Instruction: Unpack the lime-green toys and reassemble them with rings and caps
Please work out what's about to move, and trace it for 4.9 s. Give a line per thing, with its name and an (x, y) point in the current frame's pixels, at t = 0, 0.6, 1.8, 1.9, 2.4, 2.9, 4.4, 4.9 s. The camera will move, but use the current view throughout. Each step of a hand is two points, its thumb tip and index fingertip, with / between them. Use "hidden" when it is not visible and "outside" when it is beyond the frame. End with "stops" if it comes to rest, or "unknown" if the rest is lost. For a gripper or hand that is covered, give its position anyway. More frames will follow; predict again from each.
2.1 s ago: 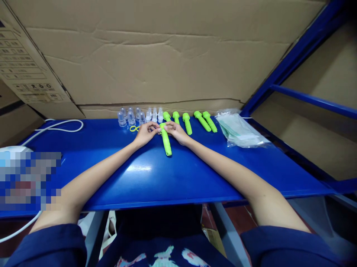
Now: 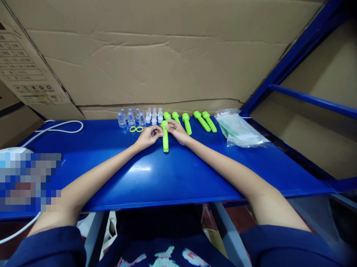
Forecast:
lime-green toy handle: (165, 136) (164, 133) (156, 121) (156, 121) (157, 122) (158, 125) (161, 131) (187, 104)
left hand: (165, 133)/(162, 133) (163, 127)/(161, 129) (152, 116)/(154, 133) (152, 116)/(155, 134) (153, 117)/(154, 134) (160, 122)/(161, 128) (160, 126)/(157, 127) (159, 125)/(163, 129)
right hand: (163, 127)/(164, 124) (165, 123)/(167, 116) (160, 131)/(163, 115) (160, 131)/(163, 114) (159, 132)/(163, 115) (159, 133)/(161, 116) (160, 130)/(159, 119) (185, 112)/(191, 94)

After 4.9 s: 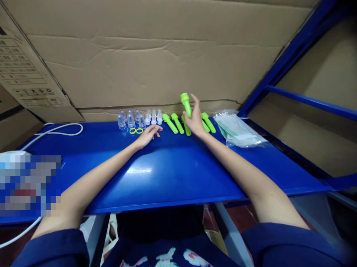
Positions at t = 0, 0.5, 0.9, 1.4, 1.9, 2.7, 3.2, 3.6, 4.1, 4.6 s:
lime-green toy handle: (187, 106) (190, 117) (186, 121) (188, 123) stops
lime-green toy handle: (205, 126) (205, 126) (205, 126) (198, 122) (204, 124) (200, 124) (199, 125) (198, 123) (178, 121) (158, 138)
yellow plastic ring: (139, 131) (139, 131) (139, 131) (139, 131) hidden hidden hidden hidden (153, 131) (150, 127)
left hand: (159, 127)/(163, 130) (159, 127)/(163, 132) (159, 128)/(163, 133) (158, 129)/(161, 131) (154, 133)/(151, 128) (161, 137)/(165, 134) (162, 137)/(163, 135) (162, 136)/(164, 137) (152, 123)/(154, 125) (149, 120)/(150, 123)
right hand: (185, 113)/(190, 96) (188, 121)/(190, 110) (183, 120)/(185, 119) (193, 120)/(196, 117) (195, 120)/(196, 117) (196, 120)/(203, 118) (195, 121)/(199, 117) (194, 117)/(198, 115) (181, 118)/(178, 107) (161, 135)/(156, 128)

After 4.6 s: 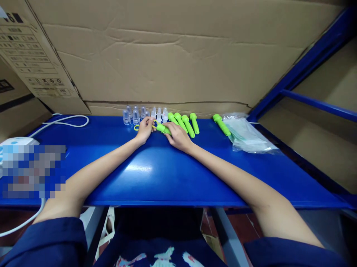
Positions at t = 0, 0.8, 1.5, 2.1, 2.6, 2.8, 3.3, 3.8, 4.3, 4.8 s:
yellow plastic ring: (155, 124) (156, 124) (157, 123) (156, 124) (155, 128) (154, 128) (153, 129) (152, 127) (148, 125) (151, 127)
left hand: (154, 117)/(155, 120) (157, 123)/(160, 120) (161, 124)/(161, 121) (161, 126)/(162, 123) (162, 126)/(163, 124) (161, 125)/(160, 122) (155, 129)/(149, 128) (154, 129)/(155, 128) (151, 127)/(151, 122) (153, 127)/(154, 124)

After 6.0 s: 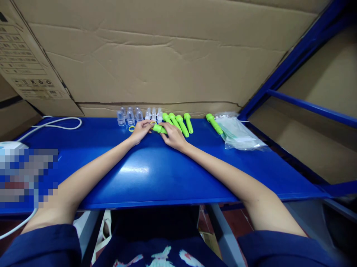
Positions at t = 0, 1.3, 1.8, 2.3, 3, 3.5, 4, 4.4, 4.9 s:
lime-green toy handle: (163, 131) (162, 132) (165, 141) (165, 140) (165, 140) (166, 141) (166, 141) (168, 139) (167, 138)
yellow plastic ring: (153, 124) (156, 126) (158, 126) stops

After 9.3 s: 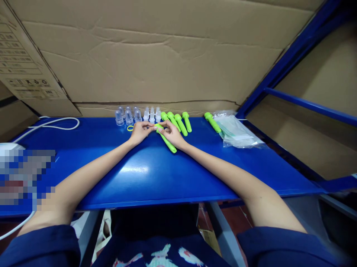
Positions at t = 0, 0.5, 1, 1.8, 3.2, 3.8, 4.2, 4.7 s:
left hand: (158, 127)/(156, 127) (157, 126)/(155, 127) (157, 129)/(158, 128) (157, 129)/(161, 119) (157, 135)/(162, 123) (156, 128)/(156, 125) stops
right hand: (157, 129)/(158, 126) (157, 128)/(160, 128) (158, 128)/(161, 126) (163, 123)/(164, 120) (162, 124)/(165, 122) (161, 126)/(164, 124) stops

